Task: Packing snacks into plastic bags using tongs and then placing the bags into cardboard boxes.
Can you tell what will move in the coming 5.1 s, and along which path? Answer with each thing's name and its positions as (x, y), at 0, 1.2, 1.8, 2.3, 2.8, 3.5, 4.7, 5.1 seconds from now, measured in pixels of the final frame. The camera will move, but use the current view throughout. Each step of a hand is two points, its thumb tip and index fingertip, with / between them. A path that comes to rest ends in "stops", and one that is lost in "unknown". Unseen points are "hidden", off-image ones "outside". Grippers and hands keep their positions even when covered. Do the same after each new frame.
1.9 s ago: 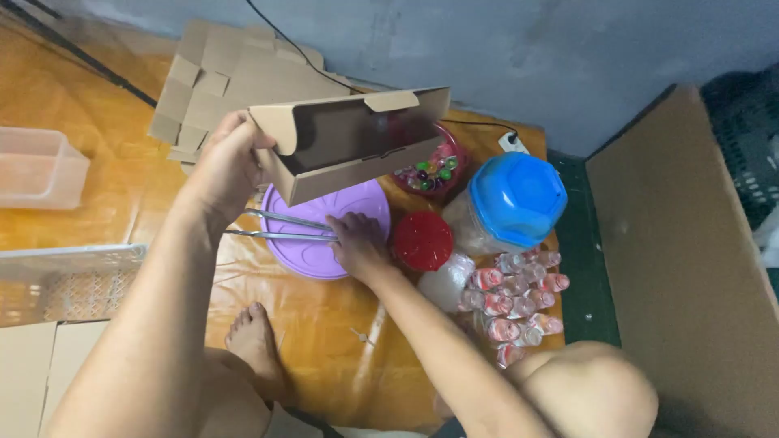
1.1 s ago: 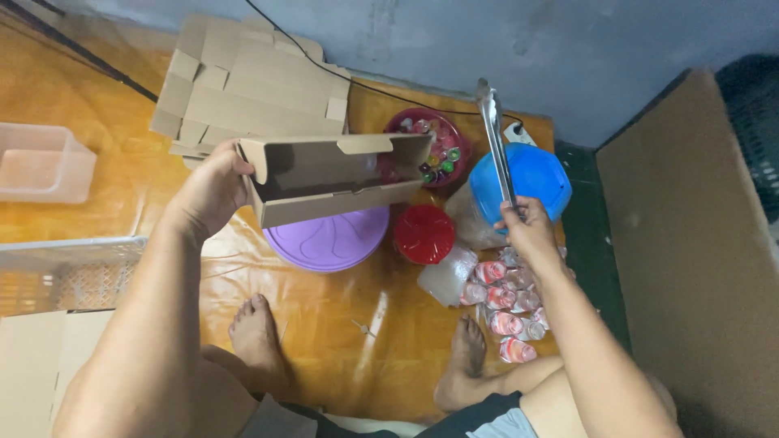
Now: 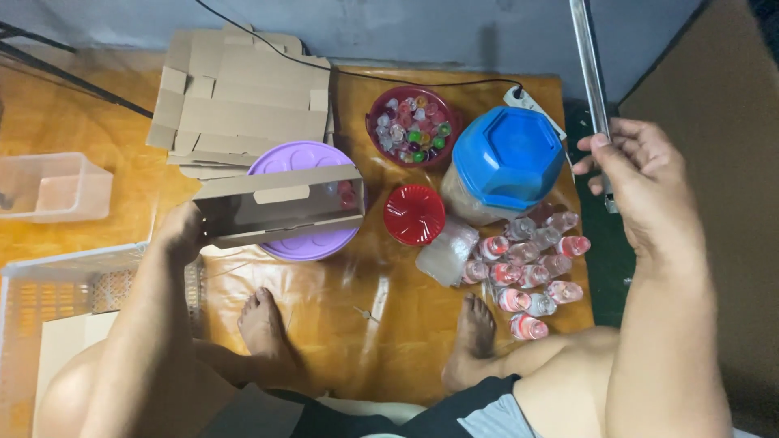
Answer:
metal tongs: (593, 79) (765, 186) (689, 178) (688, 172) (670, 113) (637, 106) (570, 98) (522, 105)
small clear plastic bag: hidden hidden hidden hidden (450, 248) (463, 248) (484, 211) (454, 195)
left hand: (208, 193)/(223, 195) (386, 236)/(394, 225) (438, 293)/(445, 264) (446, 271)/(446, 268) (436, 265)/(438, 265) (458, 254)/(459, 248) (495, 181)/(469, 200) (433, 164)/(411, 186)
right hand: (598, 147)/(601, 128) outside/(774, 138) (712, 114)/(700, 118) (706, 119)/(697, 115) (659, 110)/(650, 108) (624, 119)/(620, 119) (538, 144)/(546, 153) (485, 173)/(503, 169)

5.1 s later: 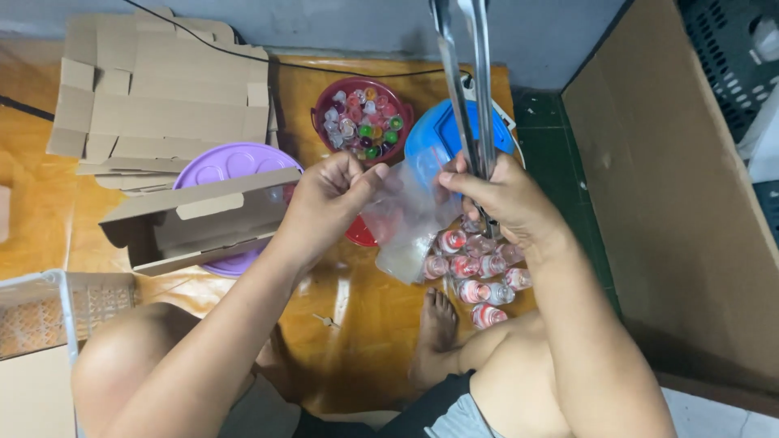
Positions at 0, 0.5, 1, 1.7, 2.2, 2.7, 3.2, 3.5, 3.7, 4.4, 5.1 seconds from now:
metal tongs: (470, 103) (448, 108) (442, 119) (408, 117) (412, 115) (416, 116) (387, 126) (438, 97) (485, 96) (463, 144) (420, 172)
small clear plastic bag: (408, 201) (412, 212) (410, 213) (407, 213) (405, 215) (404, 214) (396, 212) (396, 219) (387, 213) (377, 188) (367, 178)
blue hexagonal lid: (458, 144) (458, 144) (458, 144) (458, 144) (458, 144) (458, 144) (458, 144) (458, 144) (458, 144) (471, 148) (439, 153)
left hand: (382, 172)/(360, 196) (408, 213)/(399, 205) (402, 215)/(395, 206) (403, 210)/(397, 212) (391, 198)/(398, 210) (391, 197)/(398, 205) (383, 214)/(384, 196) (375, 203)/(380, 199) (364, 191)/(371, 178) (344, 176)/(355, 163) (328, 167)/(338, 151)
right hand: (437, 176)/(455, 171) (420, 192)/(430, 181) (418, 200)/(427, 180) (398, 212)/(411, 190) (404, 210)/(411, 190) (402, 207)/(414, 187) (399, 215)/(406, 198) (418, 185)/(437, 181) (480, 173)/(502, 167) (489, 190)/(502, 160) (440, 197)/(452, 177)

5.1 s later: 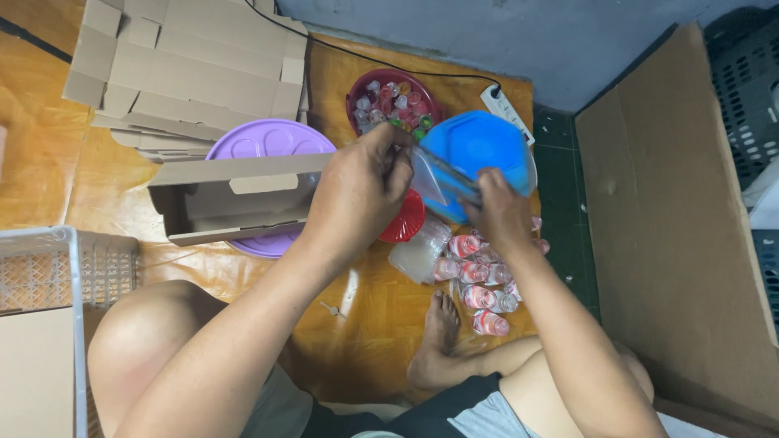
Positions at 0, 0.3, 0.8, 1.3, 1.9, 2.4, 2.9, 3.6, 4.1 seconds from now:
metal tongs: (448, 176) (426, 204) (441, 150) (472, 151) (454, 139) (474, 141) (439, 148) (535, 139) (511, 187)
small clear plastic bag: (426, 178) (422, 177) (426, 182) (433, 194) (436, 196) (429, 194) (432, 190) (421, 194) (459, 175)
blue hexagonal lid: (476, 162) (445, 177) (446, 182) (446, 187) (443, 185) (440, 187) (414, 211) (398, 210) (398, 210)
left hand: (397, 161)/(409, 147) (394, 157)/(405, 143) (398, 161)/(409, 150) (407, 175)/(418, 166) (410, 178)/(420, 171) (401, 174)/(411, 167) (405, 173)/(416, 163) (401, 179)/(406, 160) (442, 155)/(439, 154)
right hand: (464, 204)/(480, 186) (439, 220)/(449, 206) (455, 205)/(474, 196) (454, 200)/(486, 199) (457, 200)/(475, 198) (457, 189)/(489, 194) (426, 201)/(460, 203) (559, 182)/(575, 180) (532, 210)/(538, 204)

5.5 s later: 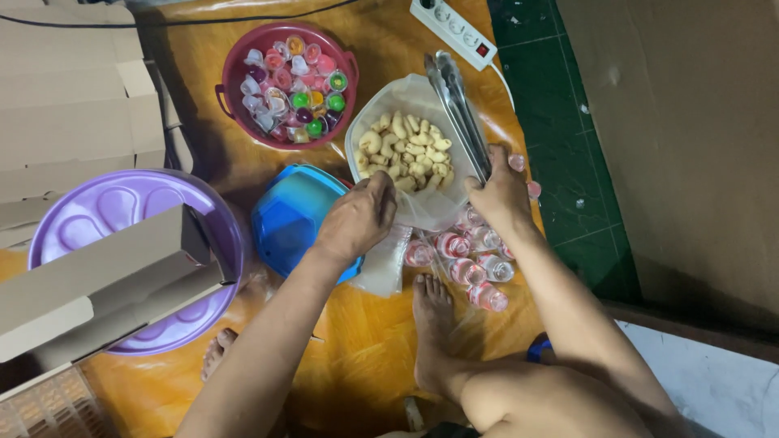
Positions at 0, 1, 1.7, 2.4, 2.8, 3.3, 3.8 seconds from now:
metal tongs: (459, 116) (473, 165) (445, 154) (486, 160) (470, 185) (504, 164) (452, 150)
small clear plastic bag: (408, 209) (406, 175) (404, 185) (398, 173) (400, 167) (399, 175) (403, 182)
clear plastic snack container: (414, 153) (427, 161) stops
left hand: (392, 201)/(386, 195) (380, 162)/(373, 160) (375, 177)/(376, 170) (375, 167)/(370, 164) (381, 157)/(373, 161) (380, 167)/(372, 169) (385, 176)/(381, 174)
right hand: (470, 179)/(484, 151) (492, 194)/(501, 172) (464, 181)/(476, 168) (523, 204)/(519, 179) (513, 230)/(513, 196) (527, 202)/(539, 175) (471, 178)/(481, 167)

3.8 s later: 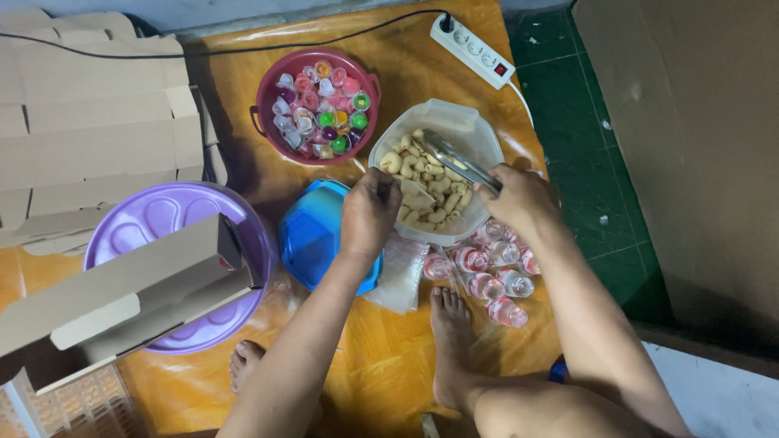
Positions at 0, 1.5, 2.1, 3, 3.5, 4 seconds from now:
metal tongs: (460, 163) (485, 174) (492, 171) (494, 185) (478, 180) (498, 186)
small clear plastic bag: (414, 195) (410, 185) (410, 178) stops
right hand: (480, 189)/(489, 179) (500, 203)/(514, 185) (525, 211)/(530, 190) (520, 212)/(532, 193) (500, 212)/(510, 194) (546, 232)/(540, 209)

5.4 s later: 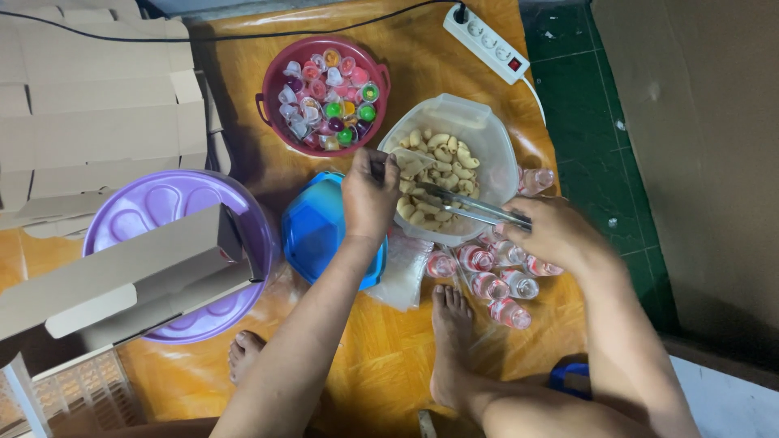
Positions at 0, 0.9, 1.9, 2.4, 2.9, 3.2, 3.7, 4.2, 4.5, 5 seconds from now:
metal tongs: (472, 207) (518, 187) (524, 206) (507, 194) (528, 154) (531, 153) (491, 199) (468, 200) (473, 198) (545, 186)
left hand: (390, 161)/(387, 164) (396, 163)/(389, 168) (394, 163)/(387, 167) (395, 163)/(387, 166) (405, 153)/(396, 154) (400, 157)/(392, 160) (380, 138)/(377, 144) (363, 140)/(360, 143) (360, 139)/(359, 142) (391, 150)/(385, 158)
right hand: (504, 234)/(504, 219) (560, 234)/(558, 198) (568, 239)/(565, 222) (549, 236)/(553, 197) (569, 214)/(578, 174) (570, 212)/(581, 180) (518, 234)/(518, 210) (494, 225)/(496, 206) (497, 229)/(497, 209) (600, 243)/(599, 209)

